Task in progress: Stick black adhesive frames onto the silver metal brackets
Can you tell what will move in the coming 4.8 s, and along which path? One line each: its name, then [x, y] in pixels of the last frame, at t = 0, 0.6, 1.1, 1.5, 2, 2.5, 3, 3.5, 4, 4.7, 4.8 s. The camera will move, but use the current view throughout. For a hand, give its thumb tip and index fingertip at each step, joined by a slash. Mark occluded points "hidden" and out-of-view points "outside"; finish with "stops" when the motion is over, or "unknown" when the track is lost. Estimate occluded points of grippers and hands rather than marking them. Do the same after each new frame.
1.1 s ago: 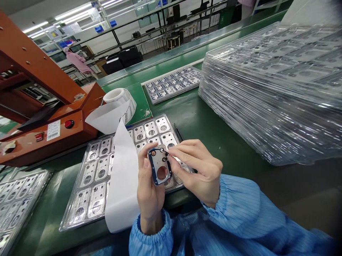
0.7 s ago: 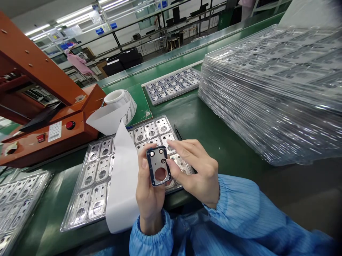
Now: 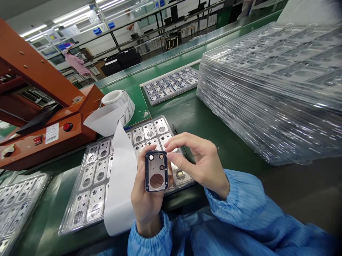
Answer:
silver metal bracket with black adhesive frame: [157, 171] [157, 171] [159, 172] [160, 173] [161, 175] [165, 154] [172, 146] [170, 148] [169, 151] stops
left hand: [143, 161]/[151, 149] [144, 160]/[153, 151] [146, 161]/[155, 153] [147, 163]/[157, 154] [149, 162]/[161, 155] [148, 161]/[160, 153] [172, 164]/[173, 157] [165, 166]/[174, 168] [160, 165]/[168, 163] [151, 164]/[166, 164] [149, 165]/[167, 164]
right hand: [168, 155]/[167, 155] [168, 154]/[168, 157] [169, 155]/[170, 157] [170, 157]/[175, 141] [171, 156]/[174, 146] [180, 142]/[189, 136] [190, 136]/[201, 134] [189, 138]/[199, 136] [187, 140]/[196, 139] [185, 142]/[194, 143] [185, 142]/[195, 143]

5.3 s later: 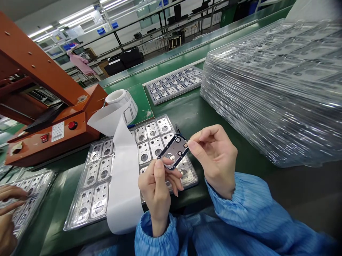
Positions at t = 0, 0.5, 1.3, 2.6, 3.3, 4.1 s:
left hand: [160, 162]/[174, 165] [159, 166]/[175, 166] [161, 161]/[173, 167] [165, 160]/[176, 163] [169, 161]/[177, 167] [162, 165]/[176, 168]

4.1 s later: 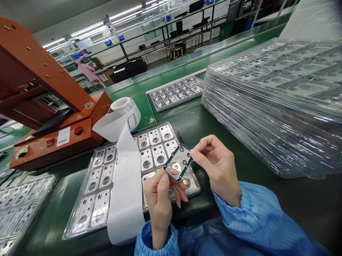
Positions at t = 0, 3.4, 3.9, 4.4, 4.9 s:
white backing strip with black adhesive frames: [128, 178] [128, 178] [128, 178] [128, 178] [137, 166]

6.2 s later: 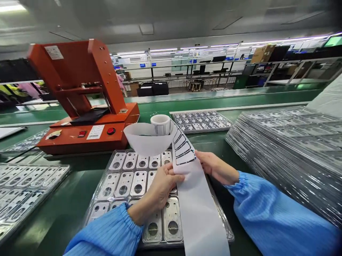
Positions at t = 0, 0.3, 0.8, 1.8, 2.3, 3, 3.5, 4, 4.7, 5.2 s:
white backing strip with black adhesive frames: [193, 181] [199, 186] [196, 185] [198, 190] [195, 188] [185, 182] [180, 179] stops
left hand: [190, 179]/[186, 165] [199, 185]/[194, 167] [192, 175]/[189, 161] [189, 180]/[185, 166] [186, 170]/[172, 156] [186, 168]/[180, 157] [182, 165]/[175, 156] [181, 164]/[175, 157] [182, 165]/[177, 159] [183, 166]/[179, 160]
right hand: [192, 153]/[184, 160] [192, 156]/[186, 156] [192, 159]/[187, 162] [190, 158]/[189, 161] [190, 156]/[191, 159] [191, 156]/[190, 155] [192, 158]/[191, 158] [194, 160]/[192, 160] [196, 156]/[192, 156] [192, 161]/[185, 157]

